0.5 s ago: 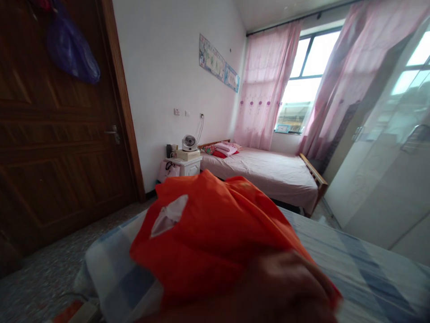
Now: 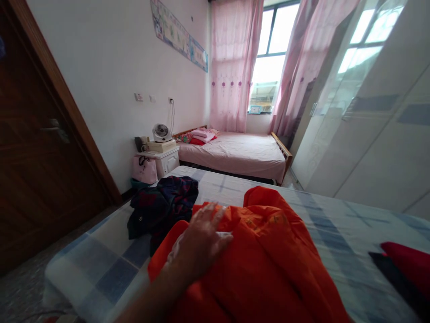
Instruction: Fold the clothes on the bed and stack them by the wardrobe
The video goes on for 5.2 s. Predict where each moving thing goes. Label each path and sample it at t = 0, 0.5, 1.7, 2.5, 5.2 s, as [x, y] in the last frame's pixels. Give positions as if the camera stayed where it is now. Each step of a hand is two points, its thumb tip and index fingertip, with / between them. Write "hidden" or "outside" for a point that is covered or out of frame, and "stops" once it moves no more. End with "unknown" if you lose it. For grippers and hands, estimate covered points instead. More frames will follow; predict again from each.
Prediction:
orange hooded jacket with green print: [252, 265] [248, 269] outside [244, 272] [273, 285]
left hand: [231, 241]/[229, 215] outside [193, 232]/[194, 224] [194, 284]/[198, 253] [205, 225]/[207, 224]

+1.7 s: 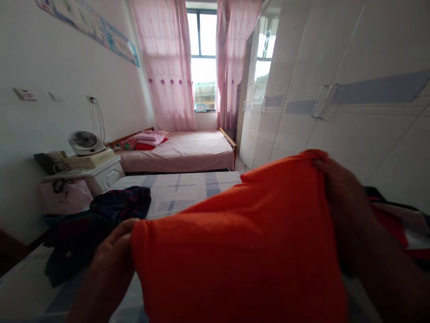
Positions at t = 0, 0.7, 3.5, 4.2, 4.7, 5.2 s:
orange hooded jacket with green print: [242, 251] [205, 249] [225, 245] [219, 199] [213, 210] [217, 233]
left hand: [142, 235]/[143, 228] [159, 284]/[158, 255] [158, 224]/[162, 223] unknown
right hand: [309, 162]/[302, 151] [272, 213]/[278, 198] [269, 197]/[266, 198] [276, 197]/[270, 193] [246, 196]/[247, 190] [288, 230]/[281, 228]

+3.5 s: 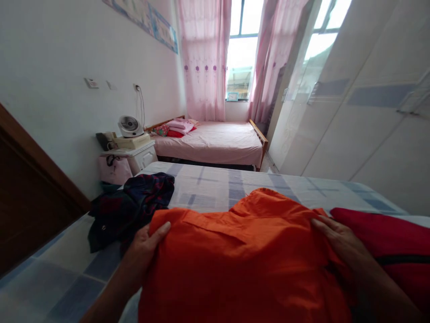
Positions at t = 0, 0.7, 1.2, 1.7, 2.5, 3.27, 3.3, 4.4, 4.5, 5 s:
orange hooded jacket with green print: [245, 265] [242, 204] [235, 218] [236, 246] [230, 238] [228, 245] [228, 245] [225, 245] [225, 245] [231, 214]
right hand: [311, 218]/[304, 217] [324, 224]/[315, 215] [277, 209]/[279, 200] [341, 279]/[327, 269] [295, 204]/[295, 208] [295, 205]/[294, 210] [295, 205]/[294, 210] [297, 281]/[290, 278] [298, 276]/[288, 266] [295, 170]/[288, 169]

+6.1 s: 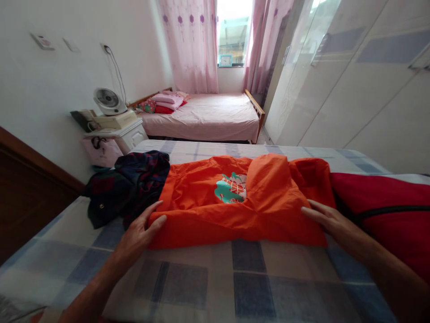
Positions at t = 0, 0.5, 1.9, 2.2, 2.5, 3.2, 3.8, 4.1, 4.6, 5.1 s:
orange hooded jacket with green print: [239, 205] [236, 203] [243, 201] [246, 199] [235, 205] [241, 201] [237, 202] [237, 202] [237, 202] [233, 204]
left hand: [164, 218]/[162, 204] [170, 201]/[171, 190] unknown
right hand: [298, 210]/[288, 203] [292, 191]/[296, 173] [267, 223]/[258, 217] [265, 224]/[256, 217] [266, 225]/[258, 221] [266, 226]/[261, 226] [295, 232]/[285, 213] [269, 230]/[262, 212] [275, 203]/[265, 197] [255, 157]/[249, 164]

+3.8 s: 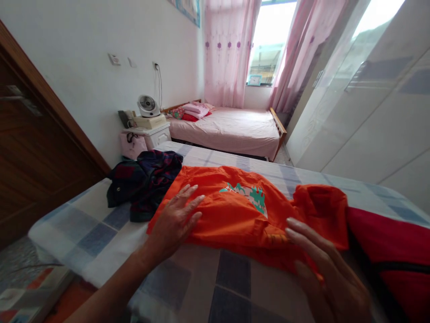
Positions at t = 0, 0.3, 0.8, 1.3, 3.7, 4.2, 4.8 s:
left hand: [197, 213]/[202, 198] [197, 221]/[203, 204] [184, 198]/[188, 190] [226, 226]/[235, 210] [223, 225]/[233, 212] [202, 175]/[206, 170] [190, 159]/[194, 159]
right hand: [286, 259]/[277, 233] [265, 253]/[261, 232] [274, 224]/[266, 215] [262, 173]/[255, 179] [261, 176]/[261, 179] unknown

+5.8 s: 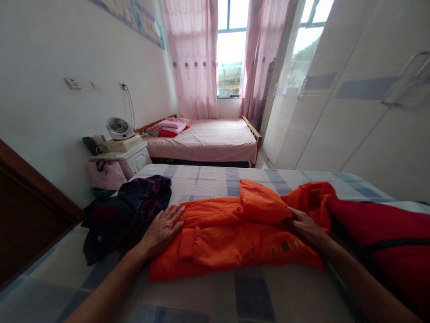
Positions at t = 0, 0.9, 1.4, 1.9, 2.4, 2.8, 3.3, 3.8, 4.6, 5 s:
left hand: [182, 224]/[185, 210] [253, 186]/[247, 179] [216, 244]/[209, 218] [212, 216]/[209, 205] [216, 223]/[216, 220] [188, 201]/[190, 194] [211, 228]/[207, 208] [209, 227]/[205, 210] [258, 262]/[252, 231] [263, 244]/[261, 231]
right hand: [282, 219]/[273, 210] [289, 223]/[277, 211] [289, 219]/[281, 202] [291, 216]/[284, 203] [290, 218]/[282, 206] [293, 217]/[285, 204] [244, 214]/[240, 198] [286, 192]/[287, 182] [269, 229]/[260, 224] [292, 221]/[283, 215]

